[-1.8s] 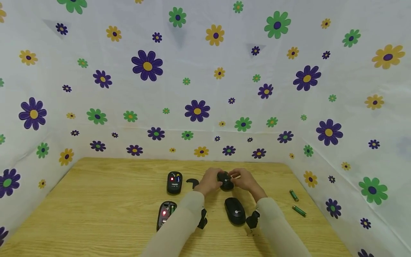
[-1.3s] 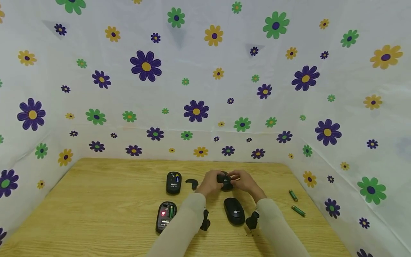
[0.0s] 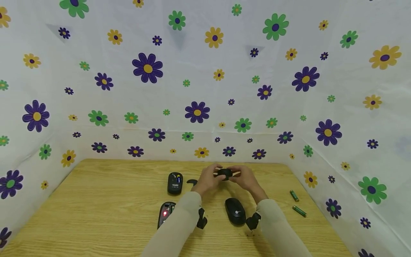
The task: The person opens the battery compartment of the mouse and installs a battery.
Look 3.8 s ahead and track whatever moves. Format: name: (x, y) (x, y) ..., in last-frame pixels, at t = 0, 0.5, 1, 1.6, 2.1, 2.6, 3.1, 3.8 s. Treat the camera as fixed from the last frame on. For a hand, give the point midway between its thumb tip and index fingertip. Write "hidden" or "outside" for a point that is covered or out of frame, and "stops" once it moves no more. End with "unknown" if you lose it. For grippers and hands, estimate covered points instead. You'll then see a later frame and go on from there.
black wireless mouse: (225, 174) (224, 175) (224, 177) (224, 179) (223, 183) stops

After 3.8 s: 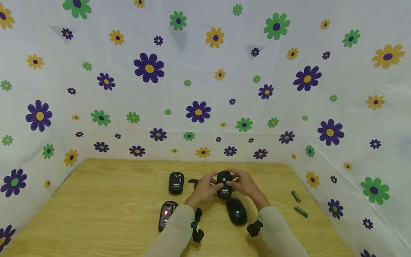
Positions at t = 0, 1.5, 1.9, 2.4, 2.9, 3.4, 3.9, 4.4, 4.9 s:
green battery: (295, 196) (295, 196) (295, 196) (295, 196) (295, 196) (293, 193) (291, 190) (288, 187) (269, 180)
right hand: (226, 176) (243, 176) (247, 178) (246, 180) (260, 177) (282, 183) (290, 189) (286, 186) (266, 176)

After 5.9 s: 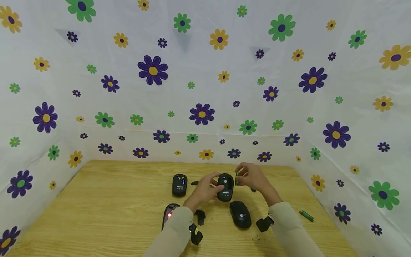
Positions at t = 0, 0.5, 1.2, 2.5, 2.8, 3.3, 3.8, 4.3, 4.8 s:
green battery: (238, 179) (232, 181) (230, 184) (231, 186) (231, 186) (231, 187) (231, 187) (230, 181) (232, 180)

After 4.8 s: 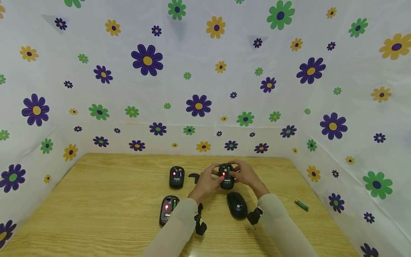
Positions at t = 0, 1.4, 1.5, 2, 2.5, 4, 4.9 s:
left hand: (223, 170) (226, 170) (227, 170) (226, 171) (227, 171) (230, 181) (234, 197)
right hand: (230, 168) (233, 169) (233, 169) (233, 170) (235, 170) (242, 179) (243, 192)

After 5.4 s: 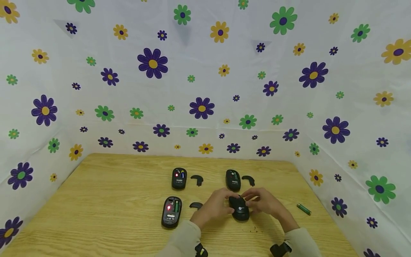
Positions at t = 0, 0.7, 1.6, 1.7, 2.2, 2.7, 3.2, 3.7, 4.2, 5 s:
black wireless mouse: (239, 208) (239, 208) (238, 206) (238, 206) (239, 201) (236, 197) (232, 198) (229, 200) (228, 200) (229, 203)
left hand: (237, 202) (236, 207) (236, 207) (236, 207) (237, 200) (234, 195) (231, 191) (228, 190) (227, 191) (227, 194)
right hand: (244, 198) (242, 199) (240, 197) (240, 196) (243, 196) (238, 195) (233, 192) (231, 189) (230, 190) (230, 193)

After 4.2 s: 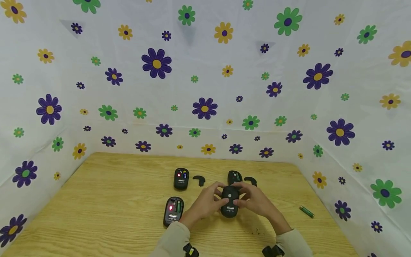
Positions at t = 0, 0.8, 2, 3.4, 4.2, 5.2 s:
curved black battery cover: hidden hidden (241, 185) (261, 207) (263, 212) (264, 212)
right hand: (232, 192) (232, 194) (243, 183) (259, 204) (260, 208) (288, 198)

